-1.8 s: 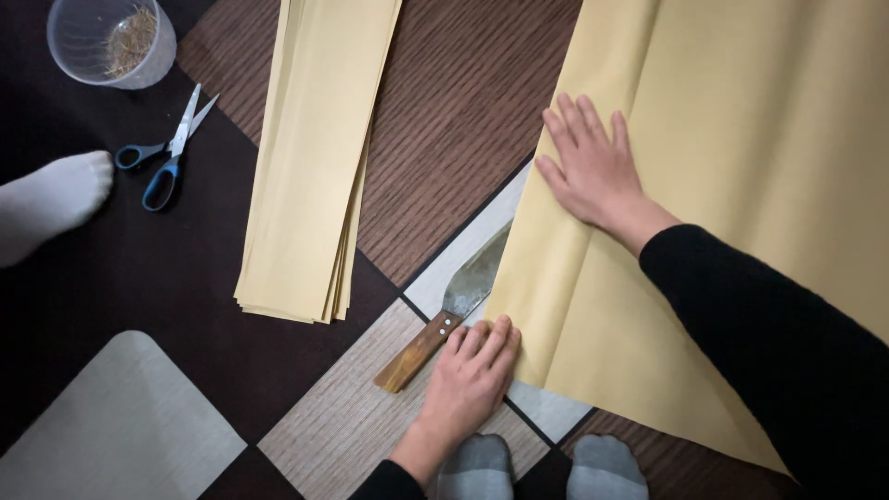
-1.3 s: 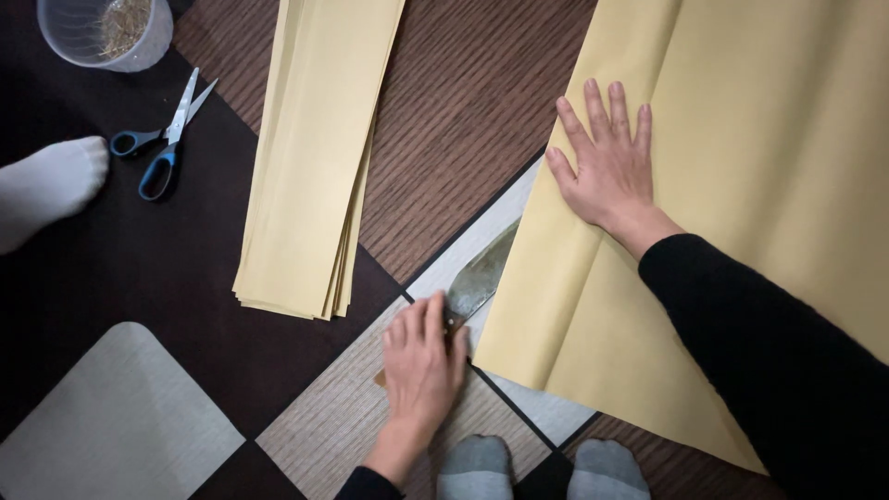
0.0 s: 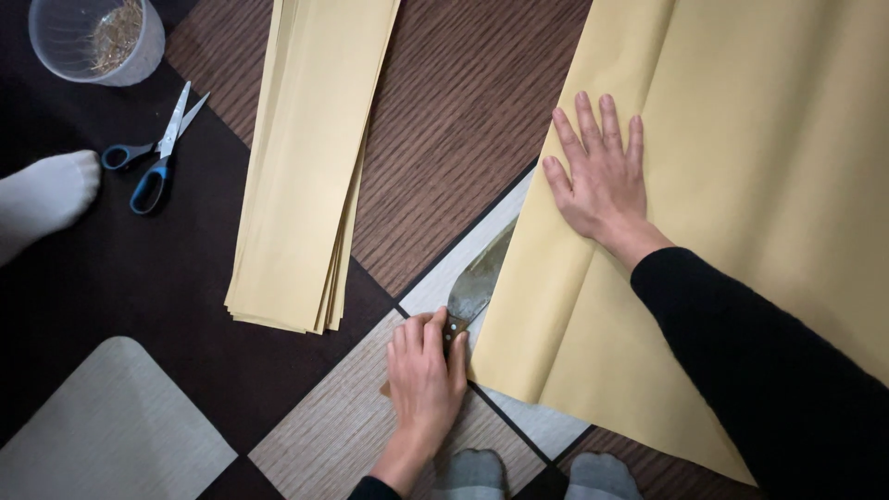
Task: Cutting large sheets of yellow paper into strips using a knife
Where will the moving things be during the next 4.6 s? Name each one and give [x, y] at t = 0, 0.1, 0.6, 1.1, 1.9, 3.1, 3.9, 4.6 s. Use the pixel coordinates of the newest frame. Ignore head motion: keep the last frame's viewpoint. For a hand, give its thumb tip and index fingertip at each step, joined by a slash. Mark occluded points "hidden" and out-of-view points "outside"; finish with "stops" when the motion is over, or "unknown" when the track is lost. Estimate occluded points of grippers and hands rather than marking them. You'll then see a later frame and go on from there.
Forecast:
wooden-handled knife: [471, 292] [472, 289] [477, 270] [484, 245] [492, 218] [507, 168] [513, 140] [527, 114]
left hand: [463, 332]/[441, 307] [463, 330]/[442, 305] [469, 313]/[448, 286] [477, 289]/[460, 267] [486, 261]/[466, 237] [499, 214]/[479, 191] [507, 185]/[486, 160] [525, 185]/[527, 145]
right hand: [550, 160]/[562, 110] [551, 158]/[562, 110] [556, 155]/[573, 103] [557, 156]/[571, 102] [558, 152]/[577, 98] [554, 150]/[579, 91] stops

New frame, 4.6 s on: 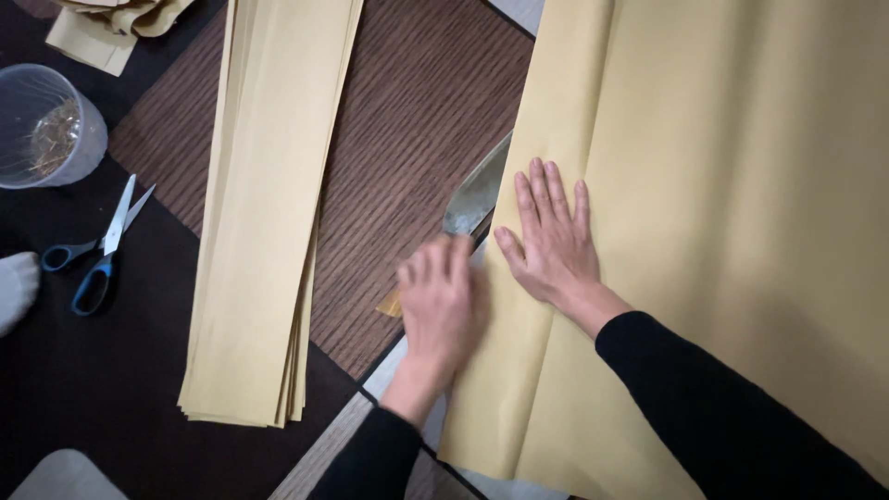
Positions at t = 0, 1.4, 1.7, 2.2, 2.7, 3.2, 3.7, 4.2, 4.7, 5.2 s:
wooden-handled knife: [468, 206] [467, 219] [467, 221] [469, 211] [473, 190] [479, 169] [484, 145] [488, 126] [495, 116] [501, 88]
left hand: [474, 270]/[470, 236] [449, 279]/[429, 244] [451, 280]/[432, 248] [455, 269]/[435, 238] [457, 249]/[437, 217] [468, 232]/[447, 200] [474, 210]/[452, 178] [477, 191]/[457, 160] [484, 181]/[464, 151] [490, 156]/[471, 126]
right hand: [500, 229]/[520, 175] [529, 119]/[541, 70] [534, 121]/[542, 70] [533, 120]/[549, 63] [533, 119]/[554, 61] [534, 120]/[550, 60] [535, 119]/[552, 57] [535, 116]/[553, 55] [535, 115]/[554, 51] [535, 113]/[554, 48]

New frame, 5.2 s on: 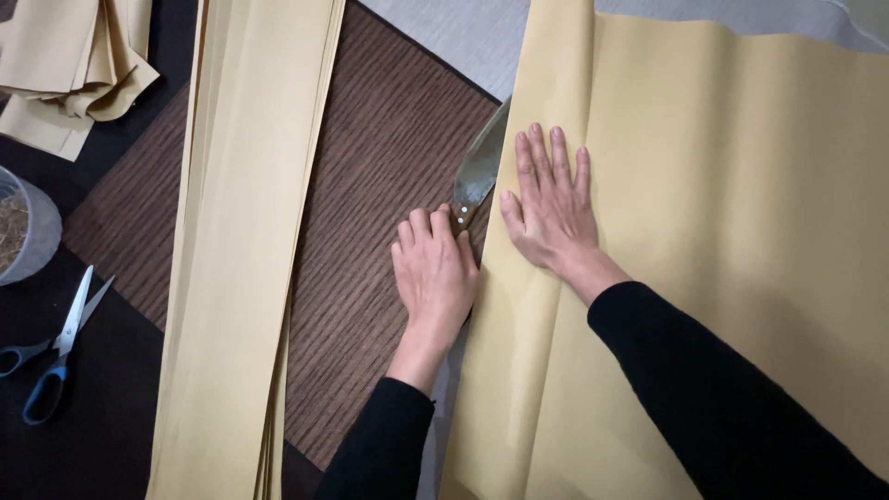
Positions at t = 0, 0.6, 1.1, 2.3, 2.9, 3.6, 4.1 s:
wooden-handled knife: [474, 176] [480, 146] [487, 120] [494, 85] [457, 156] [410, 342] [381, 335]
long yellow paper strip: [520, 300] [520, 300] [520, 300] [520, 300] [520, 300] [520, 300] [486, 281]
left hand: [468, 240]/[447, 213] [475, 211]/[453, 184] [480, 186]/[459, 158] [485, 144]/[467, 122] [453, 222]/[430, 193] [417, 433]/[394, 398] [479, 482]/[461, 404]
right hand: [508, 196]/[521, 136] [508, 195]/[521, 136] [508, 192]/[522, 135] [506, 197]/[521, 140] [520, 209]/[528, 195] [533, 259]/[536, 222] [558, 323]/[566, 285]

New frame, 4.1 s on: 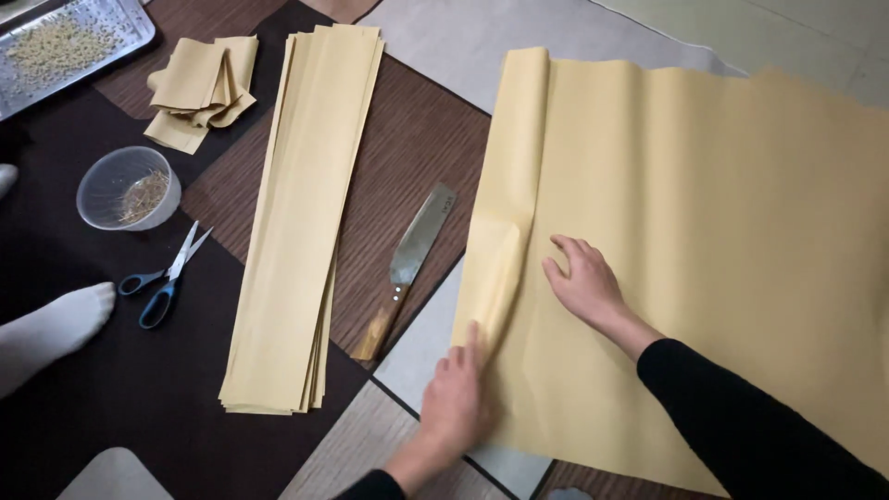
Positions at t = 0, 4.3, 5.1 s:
long yellow paper strip: [497, 243] [394, 269] [394, 269]
left hand: [480, 397]/[468, 325] [409, 261]/[392, 227] [439, 280]/[421, 246]

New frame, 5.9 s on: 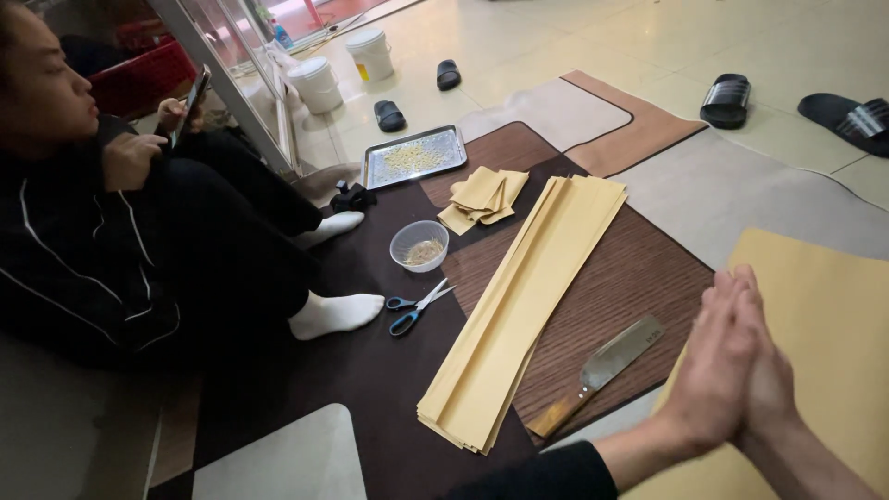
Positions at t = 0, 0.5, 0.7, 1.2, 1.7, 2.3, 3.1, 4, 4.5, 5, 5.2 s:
wooden-handled knife: [601, 368] [601, 368] [601, 368] [539, 296] [525, 295] [526, 318] stops
large yellow paper sheet: [813, 382] [813, 382] [813, 382] [782, 387] [777, 379] [798, 385] [801, 435] [778, 459] [775, 465] [772, 472] [768, 471]
left hand: [744, 316]/[743, 266] [678, 284]/[679, 253] [640, 356]/[627, 334] [513, 350]/[512, 307] [508, 367]/[529, 331] [553, 402]/[538, 357] [611, 474]/[617, 407] [568, 473]/[593, 431] [567, 485]/[593, 440] stops
right hand: [752, 294]/[730, 280] [676, 298]/[670, 252] [655, 347]/[687, 310] [653, 420]/[680, 382] [651, 409]/[680, 375] [641, 442]/[658, 390] [641, 395]/[639, 416] [639, 448]/[655, 459] [641, 447]/[658, 460] [642, 454]/[661, 467] [643, 452]/[662, 467]

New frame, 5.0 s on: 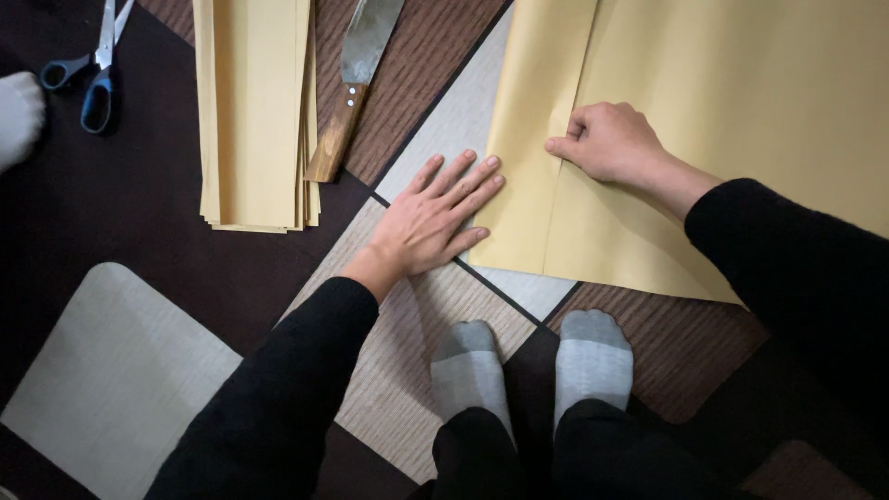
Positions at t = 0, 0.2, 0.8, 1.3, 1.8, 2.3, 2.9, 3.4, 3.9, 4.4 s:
right hand: [555, 150]/[575, 153] [555, 149]/[576, 154] [557, 154]/[576, 156] [557, 157]/[578, 158] [556, 158]/[581, 160] [551, 157]/[579, 160] [500, 190]/[485, 165] [505, 175]/[487, 157] [510, 159]/[485, 129] [508, 153]/[489, 122]

